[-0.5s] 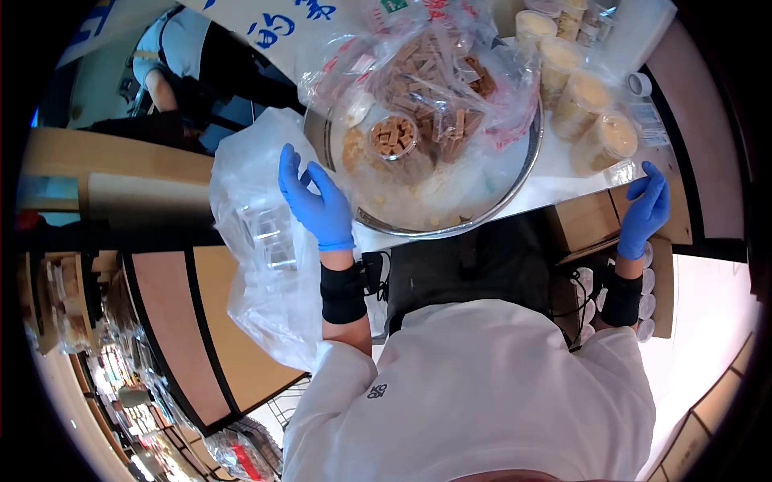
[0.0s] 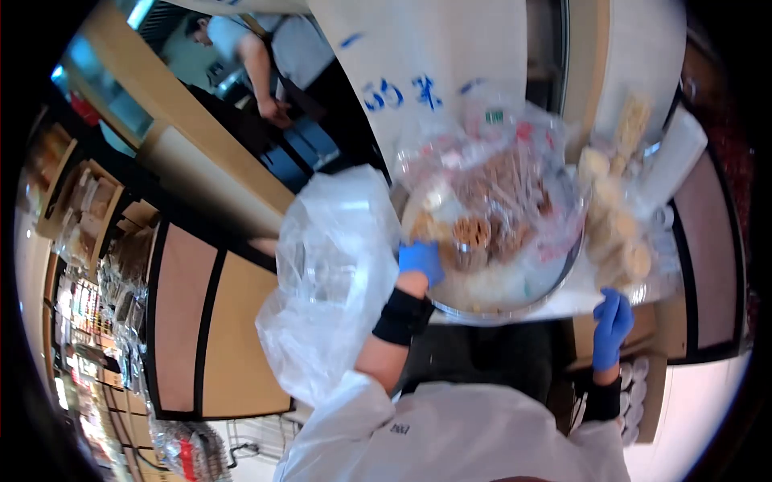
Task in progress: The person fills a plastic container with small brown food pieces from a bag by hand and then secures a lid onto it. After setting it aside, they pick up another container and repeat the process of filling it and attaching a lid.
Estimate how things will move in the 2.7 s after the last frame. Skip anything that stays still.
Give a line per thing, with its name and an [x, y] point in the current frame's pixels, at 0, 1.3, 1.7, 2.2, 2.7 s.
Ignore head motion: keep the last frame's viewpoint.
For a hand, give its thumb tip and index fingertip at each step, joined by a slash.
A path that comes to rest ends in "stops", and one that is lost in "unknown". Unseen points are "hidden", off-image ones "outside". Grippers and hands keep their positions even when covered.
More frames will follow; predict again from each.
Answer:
clear plastic container of brown food pieces: [470, 241] [480, 244] [470, 240] [466, 261] [481, 274]
clear round plastic lid: hidden hidden [475, 232] [498, 268] [513, 286]
left hand: [438, 267]/[433, 245] [487, 241]/[489, 213] [490, 261]/[464, 205] [477, 294]/[477, 255] [485, 290]/[489, 247]
right hand: [613, 293]/[603, 288] [463, 247]/[471, 211] [465, 252]/[493, 209] [477, 264]/[505, 204] [499, 289]/[506, 267]

